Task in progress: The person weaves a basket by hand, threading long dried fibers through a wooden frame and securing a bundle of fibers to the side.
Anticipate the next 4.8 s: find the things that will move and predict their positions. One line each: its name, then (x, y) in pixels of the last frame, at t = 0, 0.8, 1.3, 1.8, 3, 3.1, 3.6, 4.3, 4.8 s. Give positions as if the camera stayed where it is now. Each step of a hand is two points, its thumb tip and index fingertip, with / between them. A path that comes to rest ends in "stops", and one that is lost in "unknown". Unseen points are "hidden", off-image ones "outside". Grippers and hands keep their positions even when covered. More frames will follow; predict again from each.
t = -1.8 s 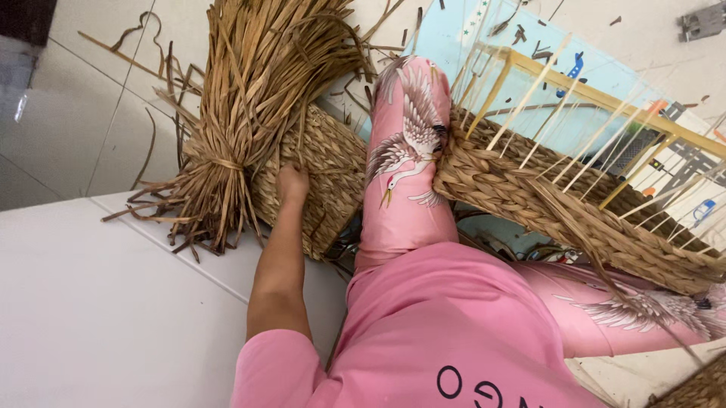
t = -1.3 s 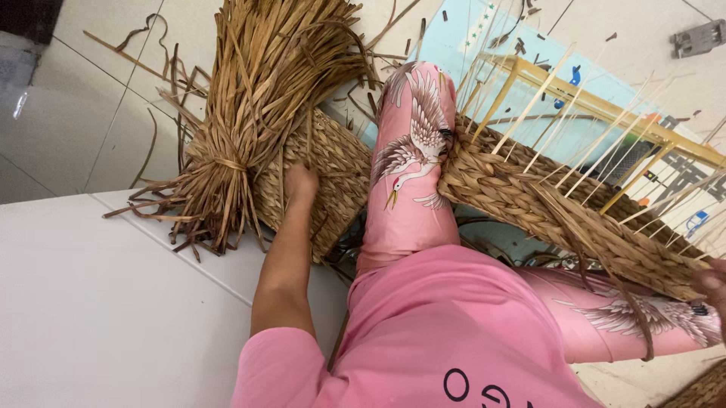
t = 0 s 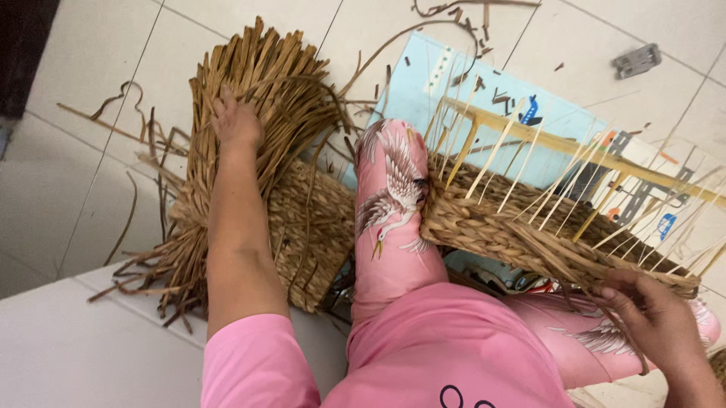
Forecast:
rectangular woven basket with wooden frame: (561, 215) (555, 224) (555, 224) (555, 224) (554, 232) (563, 237) (558, 234) (549, 232) (549, 223)
long dried fiber strand: hidden (335, 129) (462, 211) (585, 289) (576, 303) (587, 309) (622, 296) (643, 287) (647, 311)
left hand: (251, 124)/(250, 112) (344, 140)/(344, 141) (380, 173)/(384, 173) (471, 236)/(474, 229) (491, 229)/(490, 230) (499, 227)/(497, 217) (502, 236)/(505, 234) (510, 231)/(511, 222) (501, 223)/(495, 219)
right hand: (608, 292)/(612, 276) (527, 258)/(529, 236) (631, 285)/(633, 269) (701, 302)/outside (496, 238)/(503, 233) (514, 247)/(521, 241) (561, 242)/(564, 229) (517, 263)/(497, 259) (539, 255)/(550, 253)

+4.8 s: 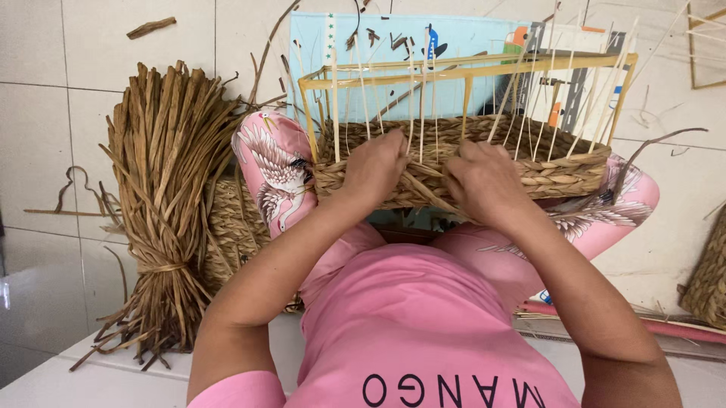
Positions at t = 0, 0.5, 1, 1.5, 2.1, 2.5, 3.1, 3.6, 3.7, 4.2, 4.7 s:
rectangular woven basket with wooden frame: (463, 138) (461, 144) (456, 143) (459, 144) (456, 140) (457, 143) (455, 143) (453, 140) (450, 140) (448, 137) (455, 137)
long dried fiber strand: (556, 190) (521, 192) (467, 193) (523, 182) (539, 205) (550, 201) (531, 194) (496, 210) (492, 215) (507, 215) (555, 163)
left hand: (405, 158)/(397, 157) (414, 172)/(418, 163) (407, 168)/(403, 162) (411, 159)/(412, 153) (416, 161)/(408, 157) (426, 173)/(435, 157) (434, 176)/(435, 165) (430, 162)/(443, 156) (434, 162)/(430, 162) (433, 150)/(441, 136) (454, 160)/(448, 153)
right hand: (444, 175)/(452, 170) (439, 171)/(440, 151) (426, 152)/(423, 163) outside/(723, 114) (460, 183)/(467, 178) (464, 174)/(468, 170) (441, 154)/(433, 145) (505, 167)/(497, 155) (482, 161)/(486, 146) (462, 200)/(476, 183) (466, 168)/(478, 175)

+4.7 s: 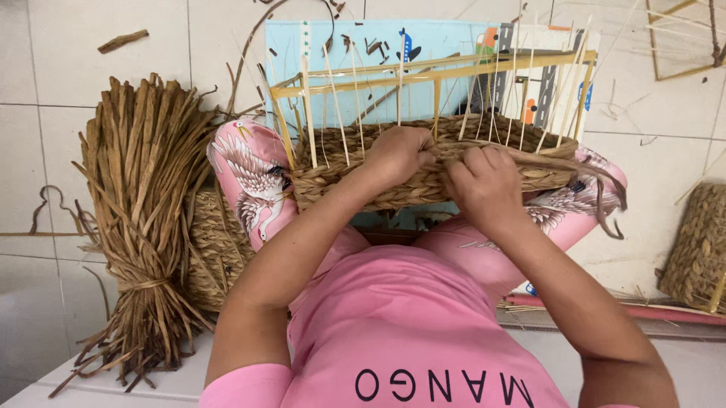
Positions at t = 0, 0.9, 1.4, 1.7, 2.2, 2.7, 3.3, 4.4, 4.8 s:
rectangular woven basket with wooden frame: (433, 138) (428, 143) (431, 140) (433, 136) (416, 140) (414, 136) (414, 142) (409, 142) (407, 141)
long dried fiber strand: (528, 159) (481, 5) (417, 75) (402, 45) (376, 55) (383, 49) (357, 75) (455, 127) (507, 203)
left hand: (433, 160)/(427, 154) (420, 149)/(416, 149) (431, 161)/(428, 163) (438, 141)/(433, 143) (408, 154)/(403, 154) (412, 147)/(406, 149) (394, 160)/(397, 157) (408, 158)/(409, 160) (411, 160)/(413, 155)
right hand: (444, 167)/(455, 173) (426, 124)/(431, 110) (460, 164)/(459, 161) (522, 174)/(525, 158) (531, 165)/(544, 149) (547, 162)/(583, 136) (443, 161)/(451, 158) (497, 148)/(500, 157) (581, 167)/(521, 182)

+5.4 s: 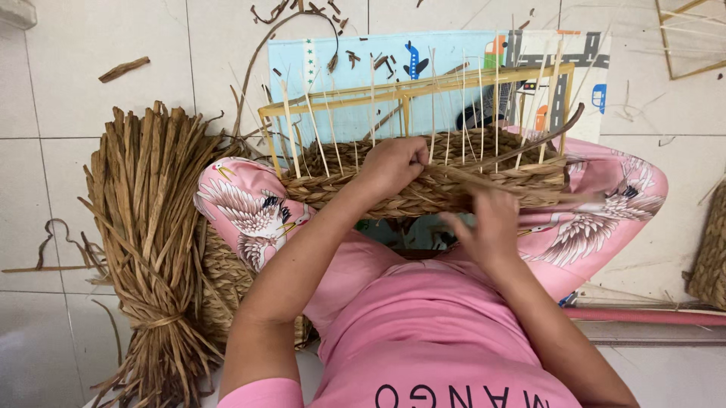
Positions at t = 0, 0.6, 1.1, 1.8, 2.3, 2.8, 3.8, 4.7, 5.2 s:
rectangular woven basket with wooden frame: (417, 150) (418, 150) (421, 150) (414, 149) (413, 150) (425, 168) (414, 163) stops
long dried fiber strand: (505, 190) (501, 207) (380, 303) (579, 145) (482, 215) (479, 222) (494, 225) (494, 225) hidden
long dried fiber strand: hidden hidden hidden hidden hidden hidden (365, 228) (538, 195) (550, 229)
left hand: (420, 169)/(421, 163) (423, 168)/(426, 164) (425, 174)/(424, 168) (423, 172)/(428, 167) (427, 166)/(421, 164) (424, 170)/(415, 143) (169, 231)/(171, 237) (357, 180)/(359, 175) (436, 210)/(434, 204)
right hand: (444, 215)/(465, 188) (457, 244)/(439, 199) (437, 166)/(435, 148) (494, 155)/(502, 129) (506, 226)/(498, 216) (613, 227)/(621, 208) (567, 202)/(573, 182) (609, 227)/(622, 204) (451, 222)/(451, 206)

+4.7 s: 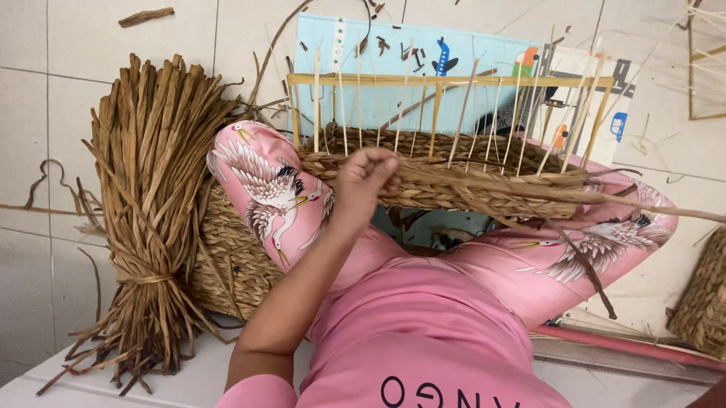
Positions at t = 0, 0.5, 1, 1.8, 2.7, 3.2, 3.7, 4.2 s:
rectangular woven basket with wooden frame: (442, 153) (442, 153) (449, 144) (455, 139) (452, 140) (447, 141) stops
long dried fiber strand: (567, 195) (577, 228) (582, 210) (590, 221) (590, 230) (540, 242) (540, 224) (584, 235)
left hand: (386, 159)/(388, 154) (462, 199)/(460, 193) (451, 169)/(448, 165) (458, 162)/(452, 150) (463, 184)/(467, 175) (457, 176)/(465, 162) (470, 173)/(466, 162) (464, 171)/(461, 171)
right hand: (632, 236)/(647, 215) (478, 210)/(480, 194) (492, 182)/(494, 176) (480, 184)/(485, 172) (477, 182)/(483, 158) (473, 171)/(471, 160) (557, 176)/(572, 133) (501, 191)/(511, 187)

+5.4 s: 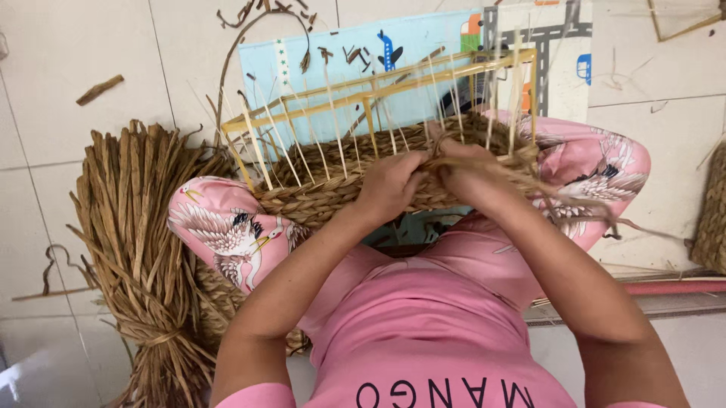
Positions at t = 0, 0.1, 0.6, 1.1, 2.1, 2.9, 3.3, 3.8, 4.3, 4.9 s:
long dried fiber strand: (544, 195) (541, 213) (533, 170) (482, 243) (547, 202) (536, 186) (540, 190) (522, 203) (520, 228) (535, 225)
left hand: (426, 175)/(426, 162) (423, 176)/(426, 162) (430, 171)/(429, 159) (429, 166)/(430, 165) (442, 165)/(436, 161) (432, 179)/(430, 172) (441, 160)/(442, 155) (438, 165)/(438, 162) (443, 173)/(436, 178) (449, 190)/(458, 175)
right hand: (442, 166)/(433, 146) (435, 150)/(425, 144) (458, 184)/(452, 163) (463, 186)/(470, 183) (479, 156)/(478, 149) (443, 159)/(440, 148) (457, 211)/(449, 193) (479, 178)/(485, 149) (500, 200)/(507, 194) (474, 190)/(479, 178)

